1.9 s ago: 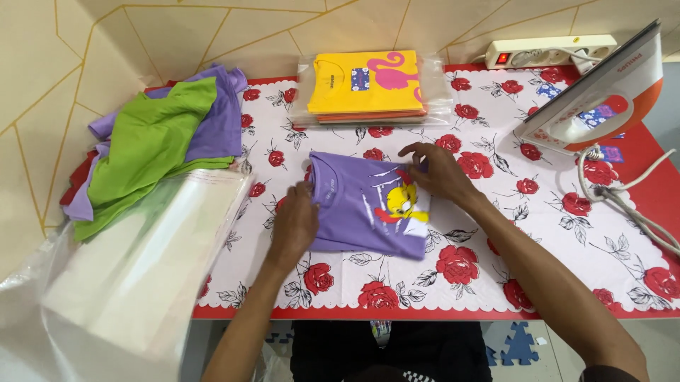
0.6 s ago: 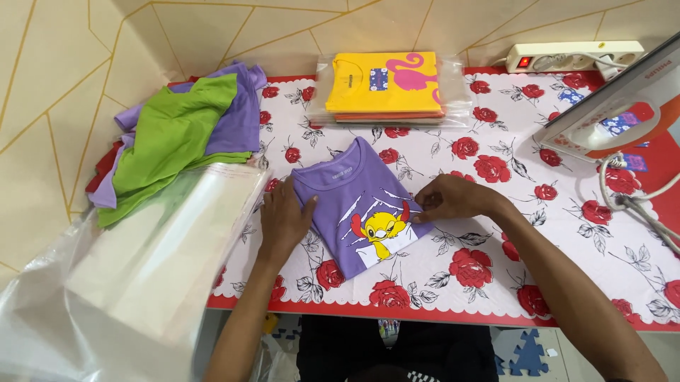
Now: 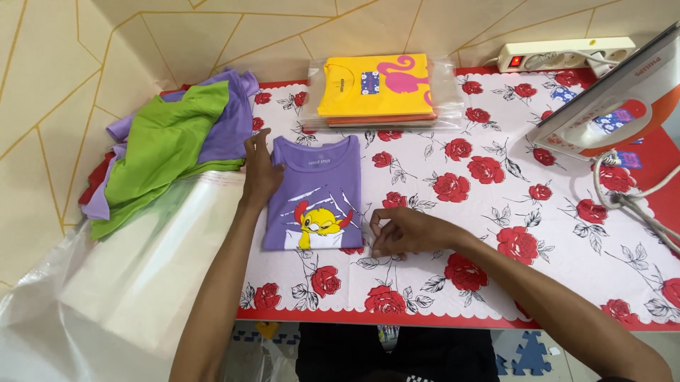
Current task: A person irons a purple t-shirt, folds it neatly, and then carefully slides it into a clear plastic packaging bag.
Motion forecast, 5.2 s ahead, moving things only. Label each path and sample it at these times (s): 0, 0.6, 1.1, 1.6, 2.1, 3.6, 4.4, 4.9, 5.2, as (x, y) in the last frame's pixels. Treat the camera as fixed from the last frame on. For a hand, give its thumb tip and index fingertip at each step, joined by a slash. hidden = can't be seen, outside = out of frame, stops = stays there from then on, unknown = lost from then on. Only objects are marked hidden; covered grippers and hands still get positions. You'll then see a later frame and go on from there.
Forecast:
clear plastic packaging bag: hidden (160, 289) (139, 280) (316, 253) (364, 262) (404, 228) (439, 98) (441, 208) (447, 235)
left hand: (282, 168)/(269, 130) (216, 235)/(219, 223) (192, 222)/(193, 210) (397, 268)/(412, 263) (422, 209)/(427, 202) (316, 142)/(316, 140) (306, 111)/(315, 88) (329, 203)/(338, 194) (315, 226)/(349, 220)
right hand: (376, 258)/(374, 242) (399, 200)/(399, 201) (403, 194)/(401, 196) (430, 156)/(387, 182) (437, 198)/(427, 191) (495, 161)/(501, 149) (581, 47)/(603, 53) (557, 273)/(553, 262) (560, 276)/(541, 246)

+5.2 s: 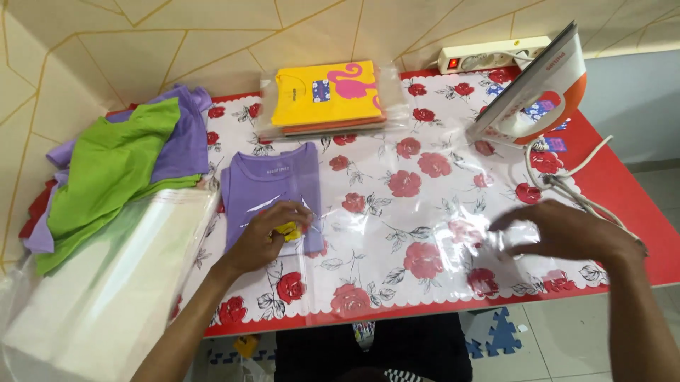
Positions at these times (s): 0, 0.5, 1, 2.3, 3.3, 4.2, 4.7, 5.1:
folded purple cartoon t-shirt: (272, 199) (272, 199) (272, 199) (254, 206) (232, 198) (263, 232) stops
clear plastic packaging bag: (404, 228) (414, 229) (414, 228) (419, 223) stops
left hand: (278, 234)/(310, 223) (304, 229)/(302, 198) (289, 232)/(292, 196) (232, 190)/(222, 184) (191, 188)/(191, 170) (248, 184)/(238, 173) (270, 176)/(272, 168) (297, 176)/(299, 169)
right hand: (507, 254)/(490, 230) (330, 225)/(310, 223) (334, 218)/(307, 220) (334, 215)/(328, 212) (331, 218)/(326, 215) (328, 219)/(319, 217) (328, 218)/(319, 214) (325, 214)/(320, 213)

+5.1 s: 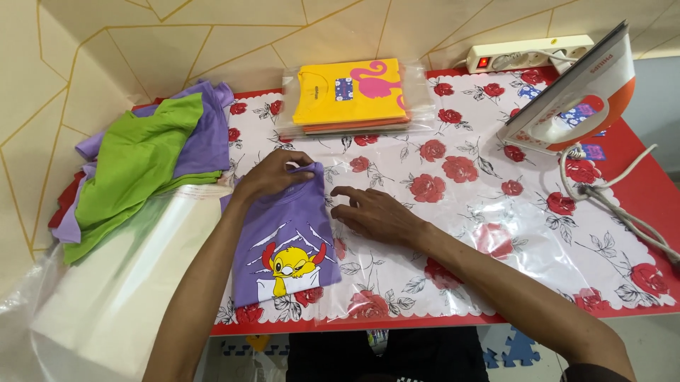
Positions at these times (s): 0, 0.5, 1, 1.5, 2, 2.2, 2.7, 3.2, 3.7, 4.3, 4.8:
folded purple cartoon t-shirt: (283, 236) (283, 233) (288, 242) (302, 226) (309, 228) (320, 231) (347, 231) (359, 226) (403, 217) (364, 229) (373, 225)
clear plastic packaging bag: (441, 236) (441, 235) (444, 238) (444, 237) (442, 239) (435, 233) (426, 229) (439, 232) (445, 232) (396, 243) (394, 239)
left hand: (314, 177)/(317, 169) (299, 183)/(300, 180) (315, 191)/(323, 180) (302, 175)/(307, 164) (325, 264)/(336, 225) (341, 269)/(350, 229) (367, 264)/(376, 223) (354, 272)/(372, 225) (397, 257)/(414, 215) (340, 242)/(341, 199) (359, 273)/(376, 220)
right hand: (342, 218)/(336, 217) (341, 219)/(334, 215) (347, 209)/(337, 206) (337, 229)/(325, 212) (340, 230)/(345, 184) (342, 212)/(347, 180) (343, 175)/(343, 165) (391, 307)/(371, 258) (443, 286)/(452, 236) (442, 279)/(456, 236) (448, 277)/(455, 232)

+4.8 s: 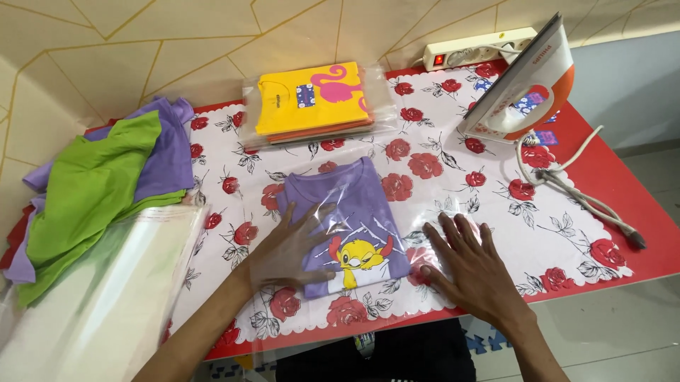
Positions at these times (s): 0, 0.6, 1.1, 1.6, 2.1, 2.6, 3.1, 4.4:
folded purple cartoon t-shirt: (344, 227) (387, 214) (396, 214) (406, 214) stops
small blue floral tag card: (541, 138) (541, 138) (541, 138) (541, 138) (541, 138) (541, 138) (547, 136) (613, 123)
left hand: (336, 277)/(347, 221) (345, 254)/(362, 187) (364, 264)/(378, 213) (368, 268)/(388, 216) (360, 262)/(373, 209) (321, 247)/(330, 207) (288, 232)/(291, 195) (243, 213)/(260, 198)
right hand: (423, 269)/(425, 225) (428, 271)/(432, 218) (425, 270)/(428, 220) (422, 271)/(427, 220) (430, 270)/(431, 220) (511, 205)/(512, 185) (549, 136)/(543, 126) (608, 130)/(630, 112)

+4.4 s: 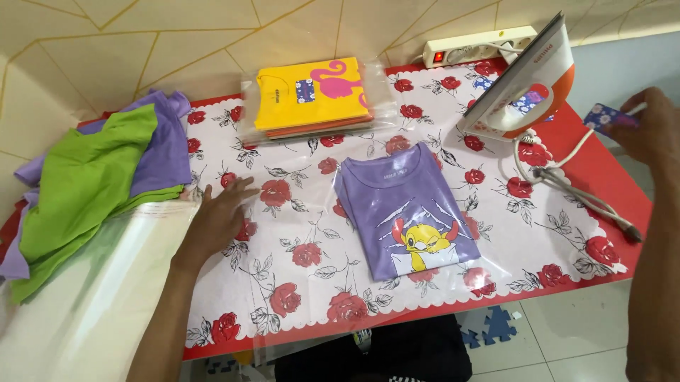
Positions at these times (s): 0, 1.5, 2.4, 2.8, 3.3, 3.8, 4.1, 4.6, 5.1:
folded purple cartoon t-shirt: (405, 212) (405, 212) (405, 212) (405, 212) (405, 212) (410, 215) (407, 215) (392, 250) (391, 244)
clear plastic packaging bag: (367, 236) (371, 224) (370, 230) (372, 230) (369, 231) (369, 232) (366, 227) (354, 231) (353, 223)
small blue floral tag card: (610, 120) (257, 239) (358, 194) (402, 193) (383, 208) stops
left hand: (243, 207)/(260, 192) (270, 241)/(269, 211) (350, 197)/(352, 188) (354, 215)/(365, 207) (249, 214)/(271, 196) (307, 261)/(319, 223) (350, 325)/(362, 280) (241, 220)/(217, 214) (227, 201)/(211, 185)
right hand: (605, 127)/(627, 109) (283, 236)/(267, 224) (411, 164)/(400, 152) (415, 164)/(403, 150) (383, 213)/(376, 177) (358, 192)/(352, 154) (354, 187)/(345, 156) (375, 152)/(389, 132) (380, 136)/(377, 132)

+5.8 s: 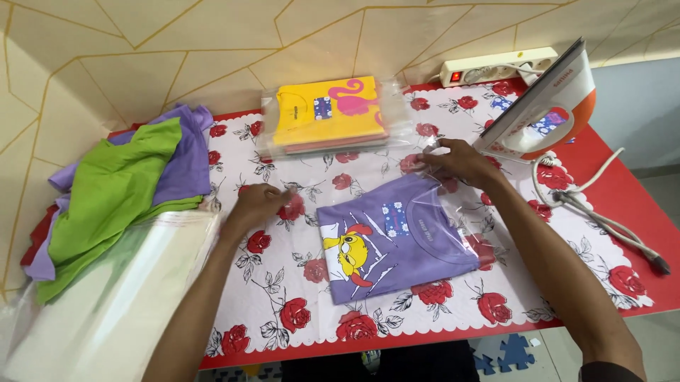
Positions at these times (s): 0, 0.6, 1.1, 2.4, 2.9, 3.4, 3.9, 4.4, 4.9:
folded purple cartoon t-shirt: (395, 240) (379, 234) (371, 228) (365, 225) (359, 214) (360, 218) (365, 226) (353, 204) (356, 221)
clear plastic packaging bag: (385, 218) (376, 216) (368, 215) (365, 219) (361, 210) (359, 218) (365, 225) (356, 205) (357, 219)
left hand: (292, 189)/(279, 194) (292, 197)/(289, 187) (278, 188)/(262, 170) (282, 195)/(287, 195) (274, 182)/(277, 184) (258, 177)/(264, 178) (248, 180)/(244, 185) (283, 171)/(273, 170) (268, 195)/(271, 193)
right hand: (420, 157)/(425, 153) (431, 178)/(422, 155) (442, 169)/(439, 132) (434, 167)/(424, 171) (431, 151)/(429, 160) (441, 177)/(430, 134) (460, 171)/(443, 132) (406, 165)/(408, 137) (411, 160)/(419, 154)

